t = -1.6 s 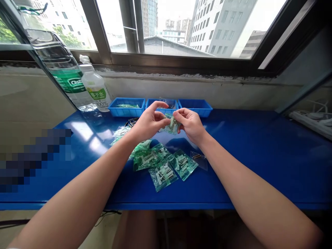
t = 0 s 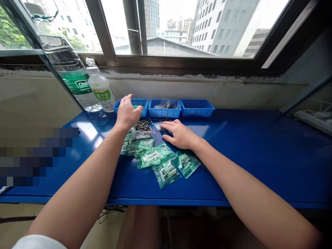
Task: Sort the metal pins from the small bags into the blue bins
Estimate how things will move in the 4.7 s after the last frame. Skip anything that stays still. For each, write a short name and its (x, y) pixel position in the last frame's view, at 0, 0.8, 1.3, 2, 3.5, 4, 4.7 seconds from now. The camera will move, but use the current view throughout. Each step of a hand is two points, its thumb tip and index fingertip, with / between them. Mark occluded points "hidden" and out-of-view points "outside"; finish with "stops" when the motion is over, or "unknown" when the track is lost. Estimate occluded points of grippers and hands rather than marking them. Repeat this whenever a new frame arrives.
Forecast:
clear bag of metal pins: (159, 126) (167, 124) (171, 128) (171, 127) (166, 132) (171, 124) (155, 92)
left hand: (140, 107)/(131, 94) (161, 120)/(164, 117) (165, 127)/(166, 121) (166, 124)/(170, 117) (160, 121)/(163, 115) (165, 129)/(169, 127) (159, 112)/(157, 95)
right hand: (164, 136)/(160, 125) (172, 123)/(169, 125) (172, 123)/(173, 123) (173, 120)/(173, 117) (168, 132)/(167, 133) (173, 118)/(173, 124) (171, 118)/(171, 124)

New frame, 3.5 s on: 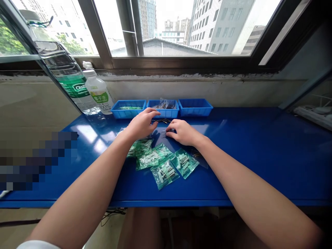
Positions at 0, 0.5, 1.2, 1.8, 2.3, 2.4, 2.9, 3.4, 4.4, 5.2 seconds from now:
green bag of small parts: (185, 163) (185, 163) (185, 163) (185, 163) (185, 163) (185, 163) (185, 163) (181, 154) (174, 139) (171, 140)
green bag of small parts: (165, 174) (165, 174) (165, 174) (165, 174) (165, 174) (165, 174) (165, 174) (165, 174) (168, 148) (166, 149)
green bag of small parts: (154, 157) (154, 157) (154, 157) (154, 157) (154, 157) (154, 157) (154, 157) (150, 157) (143, 156) (145, 151)
clear bag of metal pins: (164, 133) (168, 125) (151, 93) (164, 105) hidden hidden hidden hidden hidden hidden
clear bag of metal pins: (200, 158) (200, 158) (200, 158) (200, 158) (200, 158) (200, 158) (200, 158) (192, 146) (176, 131) (135, 76)
left hand: (157, 122)/(161, 115) (162, 130)/(166, 127) (156, 113)/(153, 96) (156, 118)/(153, 108) (159, 123)/(158, 115) (159, 123)/(158, 115) (178, 144)/(183, 137) (186, 156)/(197, 156) (172, 150)/(170, 137) (154, 107)/(143, 82)
right hand: (166, 133)/(166, 133) (170, 119)/(170, 124) (168, 118)/(169, 124) (165, 124)/(167, 130) (165, 139)/(168, 134) (165, 149)/(166, 137) (186, 112)/(188, 117) (182, 115)/(184, 121) (178, 129)/(178, 129) (173, 118)/(175, 112)

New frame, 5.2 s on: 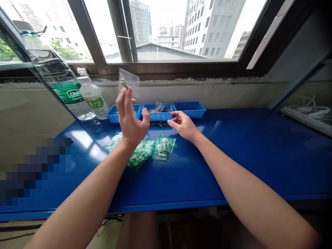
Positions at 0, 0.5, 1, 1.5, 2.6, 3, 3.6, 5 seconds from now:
green bag of small parts: (167, 143) (167, 143) (167, 143) (167, 143) (167, 143) (164, 137) (163, 120) (115, 111)
clear bag of metal pins: (128, 83) (159, 108) hidden hidden hidden hidden hidden hidden
clear bag of metal pins: hidden (151, 130) (153, 131) (142, 98) (158, 107) hidden hidden hidden
left hand: (148, 111)/(136, 88) (146, 123)/(149, 116) (156, 131)/(149, 129) (143, 105)/(141, 102) (151, 125)/(155, 123) (162, 134)/(164, 132) (159, 126)/(162, 124) (142, 118)/(140, 109)
right hand: (167, 121)/(170, 115) (165, 132)/(165, 129) (165, 133)/(165, 132) (165, 134)/(165, 133) (165, 139)/(163, 134) (167, 139)/(164, 136) (169, 121)/(170, 117) (162, 149)/(164, 141)

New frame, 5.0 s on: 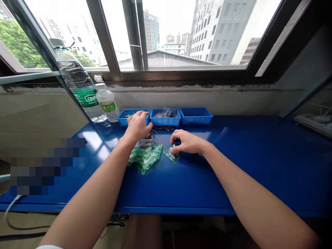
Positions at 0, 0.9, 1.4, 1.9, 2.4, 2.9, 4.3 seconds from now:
green bag of small parts: (172, 154) (175, 127) (136, 103) (137, 115) stops
clear bag of metal pins: (145, 142) (145, 142) (145, 142) (145, 142) (145, 142) (150, 142) (141, 87)
left hand: (151, 122)/(150, 113) (171, 133)/(174, 130) (138, 112)/(139, 108) (137, 119)/(134, 118) (139, 120)/(135, 116) (152, 145)/(154, 139) (154, 115)/(146, 95)
right hand: (170, 153)/(172, 145) (176, 125)/(180, 124) (174, 128)/(176, 127) (172, 133)/(172, 133) (173, 136)/(172, 135) (174, 135)/(172, 133) (173, 129)/(174, 124)

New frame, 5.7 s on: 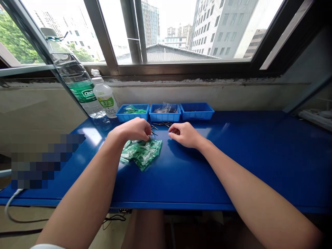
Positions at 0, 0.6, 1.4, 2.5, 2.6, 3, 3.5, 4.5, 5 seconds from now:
clear bag of metal pins: (148, 138) (159, 134) (149, 88) (165, 108) hidden hidden hidden hidden hidden
black and gold metal pin: hidden hidden hidden hidden hidden (154, 128) (167, 129) hidden hidden
left hand: (147, 139)/(149, 137) (166, 130)/(164, 129) (152, 112)/(149, 94) (152, 126)/(155, 126) (153, 126)/(155, 127) (154, 126)/(154, 128) (163, 128)/(164, 130) (155, 133)/(155, 132) (157, 143)/(158, 139)
right hand: (169, 135)/(169, 134) (165, 133)/(166, 133) (169, 125)/(170, 130) (169, 135)/(169, 135) (169, 135)/(169, 135) (169, 135)/(169, 136) (169, 131)/(168, 131) unknown

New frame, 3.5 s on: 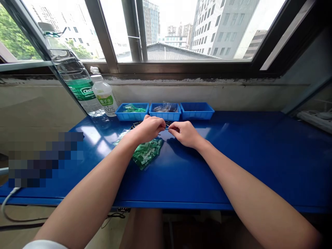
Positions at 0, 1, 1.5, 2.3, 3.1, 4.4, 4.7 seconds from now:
green bag of small parts: (148, 153) (148, 153) (148, 153) (152, 152) (168, 131) (106, 79) (141, 108)
left hand: (163, 128)/(164, 130) (155, 133)/(155, 131) (157, 142)/(157, 139) (162, 144)/(161, 142) (170, 126)/(165, 123) (133, 107)/(125, 90) (142, 120)/(140, 112)

